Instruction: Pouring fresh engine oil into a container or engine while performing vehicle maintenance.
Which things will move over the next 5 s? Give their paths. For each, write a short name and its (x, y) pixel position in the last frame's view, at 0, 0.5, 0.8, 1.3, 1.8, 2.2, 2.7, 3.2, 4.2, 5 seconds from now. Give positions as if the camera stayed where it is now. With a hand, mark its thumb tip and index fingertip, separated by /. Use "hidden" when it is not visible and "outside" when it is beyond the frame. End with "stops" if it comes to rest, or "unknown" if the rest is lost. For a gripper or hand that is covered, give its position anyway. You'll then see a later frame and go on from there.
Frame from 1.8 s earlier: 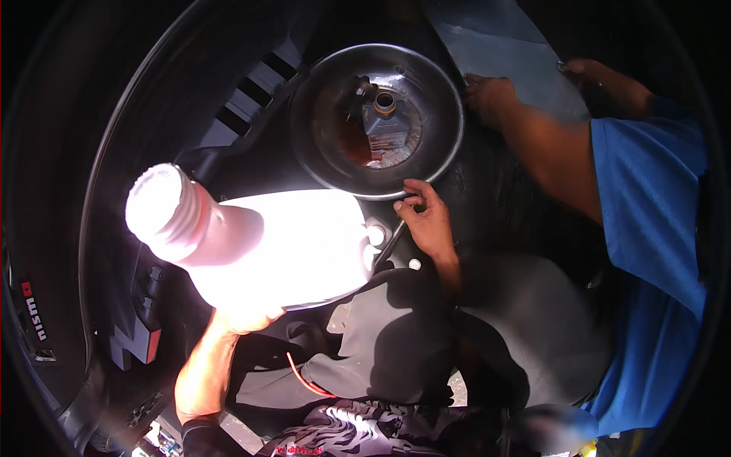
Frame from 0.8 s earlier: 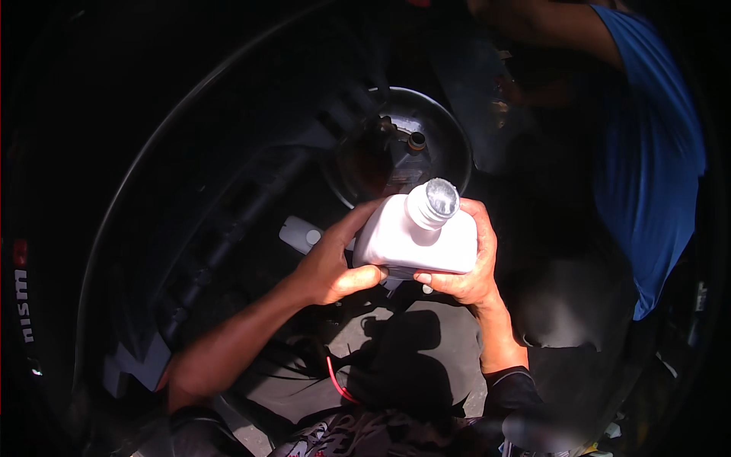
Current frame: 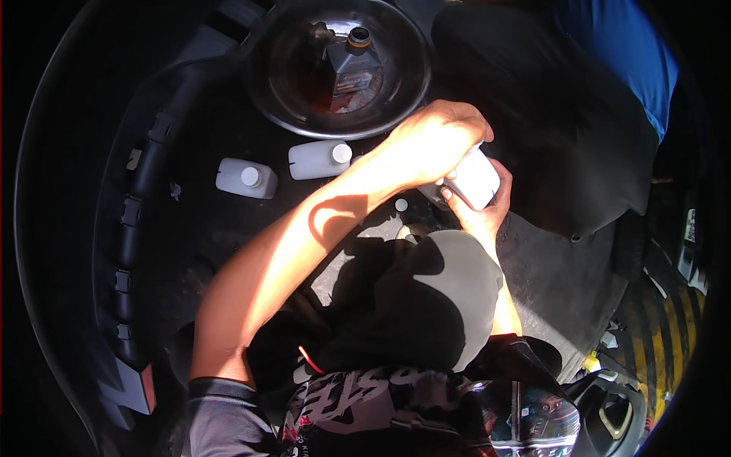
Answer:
white plastic oil bottle: (471, 177) (445, 164) (445, 172) (448, 174) (449, 174) (446, 175) (444, 171) (443, 176) (433, 169) (445, 168)
left hand: (475, 131)/(485, 137) (454, 131)/(456, 142) (458, 147)/(453, 158) (459, 144)/(453, 156) (459, 140)/(459, 145) (456, 139)/(455, 146) (454, 142)/(452, 149) (448, 147)/(446, 159) (433, 149)/(438, 134) (448, 150)/(443, 146)
right hand: (441, 190)/(483, 161) (421, 173)/(451, 153) (419, 182)/(450, 159) (421, 181)/(451, 155) (423, 178)/(453, 153) (421, 178)/(448, 151) (421, 177)/(451, 152) (418, 181)/(446, 159) stops

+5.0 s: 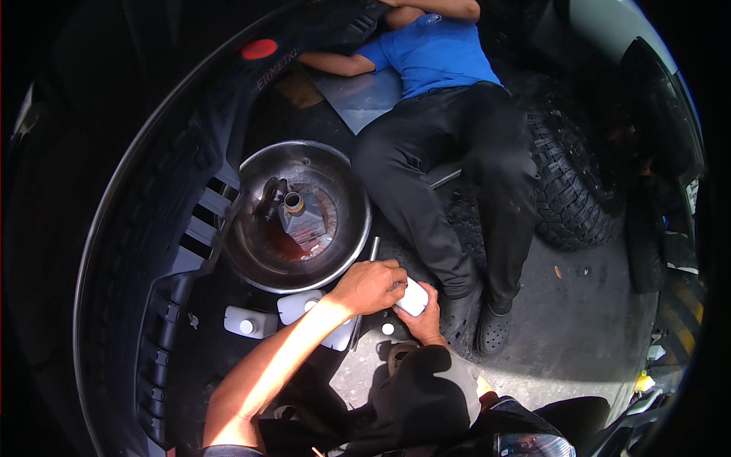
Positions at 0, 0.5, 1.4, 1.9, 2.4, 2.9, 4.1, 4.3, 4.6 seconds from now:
left hand: (401, 288)/(398, 284) (402, 287)/(404, 276) (378, 278)/(384, 268) (390, 292)/(395, 283) (386, 295)/(389, 285) (388, 290)/(389, 285) (394, 288)/(395, 282) (396, 287)/(392, 280) (387, 270)/(378, 271)

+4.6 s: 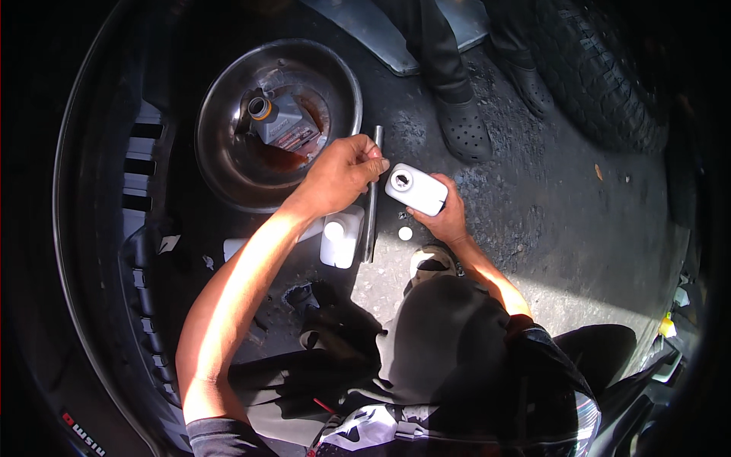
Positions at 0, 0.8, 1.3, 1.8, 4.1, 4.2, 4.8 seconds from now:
left hand: (387, 165)/(376, 169) (399, 192)/(398, 182) (402, 191)/(401, 180) (403, 174)/(395, 169) (358, 175)/(355, 176) (360, 180)/(356, 180) (348, 192)/(346, 164)

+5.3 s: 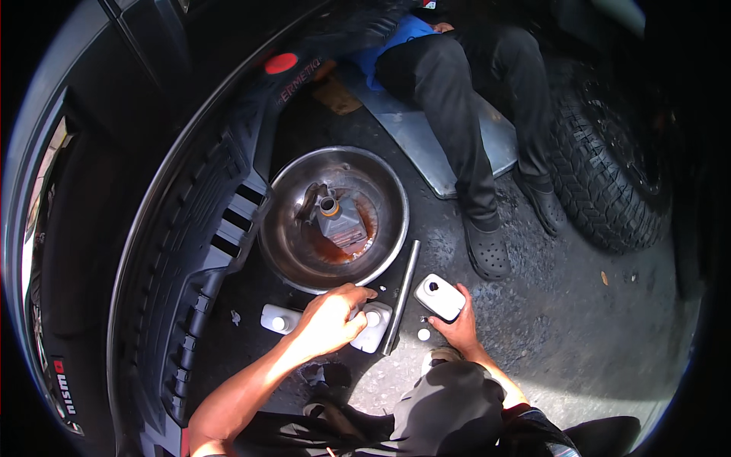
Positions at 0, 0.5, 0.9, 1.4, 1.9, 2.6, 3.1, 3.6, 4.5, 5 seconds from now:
white plastic oil bottle: (440, 297) (424, 304) stops
left hand: (365, 319)/(371, 296) (343, 341)/(356, 319) (341, 359)/(354, 333) (309, 398)/(318, 368) (282, 369)/(287, 338) (292, 373)/(297, 341) (292, 371)/(296, 340) (290, 370)/(296, 338) stops
right hand: (429, 320)/(460, 284) (459, 319)/(489, 284) (418, 221)/(420, 178) (335, 195)/(344, 174) (339, 204)/(348, 189) (352, 202)/(362, 188) (361, 200)/(369, 186) stops

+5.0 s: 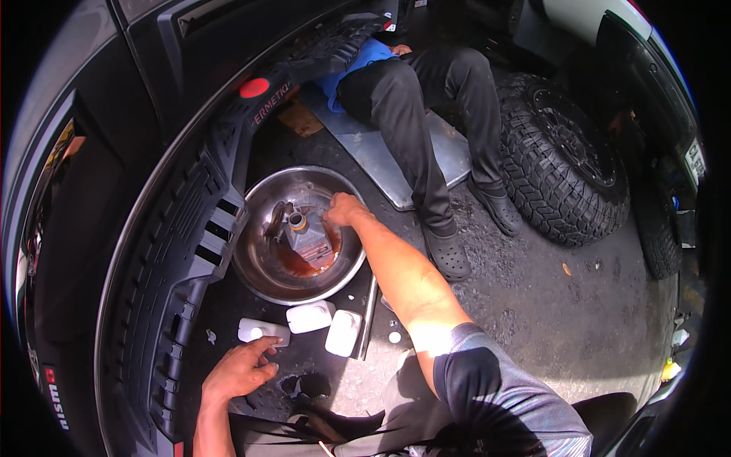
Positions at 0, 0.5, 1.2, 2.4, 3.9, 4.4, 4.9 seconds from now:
white plastic oil bottle: hidden hidden hidden (390, 301) (406, 297) (403, 296) (399, 305)
right hand: (329, 216)/(334, 204) (328, 215)/(331, 204) (330, 216)/(333, 204) (329, 214)/(337, 203) (405, 311)/(427, 285) (405, 305)/(425, 287) (417, 312)/(429, 283)

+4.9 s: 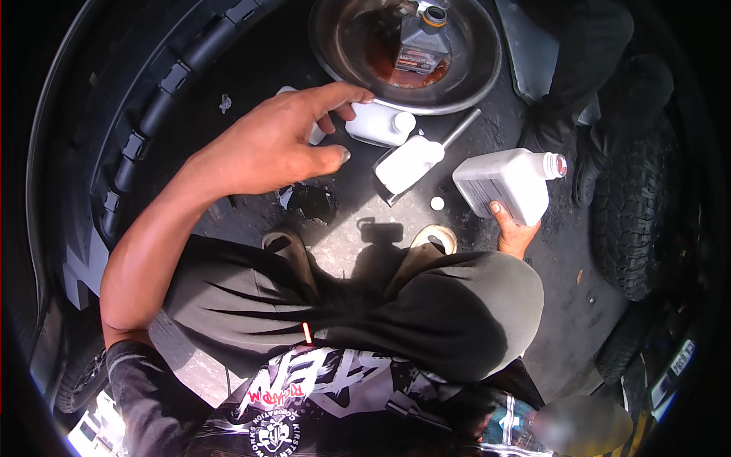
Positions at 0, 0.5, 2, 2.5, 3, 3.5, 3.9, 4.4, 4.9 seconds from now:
white plastic oil bottle: (506, 184) (344, 200) (256, 73) (264, 70) (266, 69) (264, 77) (261, 76) (261, 79) (271, 77)
small white bottle cap: (436, 203) (436, 203) (436, 203) (443, 204) (374, 74) hidden hidden hidden hidden
left hand: (335, 155)/(362, 100) (326, 255)/(339, 126) (244, 55)/(239, 54) (254, 67)/(242, 54) (270, 79)/(249, 57) (287, 79)/(258, 62) (287, 78)/(261, 58) (284, 77)/(259, 60) (292, 75)/(269, 61)
right hand: (493, 202)/(519, 184) (375, 241)/(362, 163) (449, 228)/(459, 204) (441, 212)/(445, 197) (377, 83)/(364, 60) (262, 80)/(250, 66) (259, 77)/(245, 59) (226, 67)/(226, 57) (220, 62)/(221, 56)

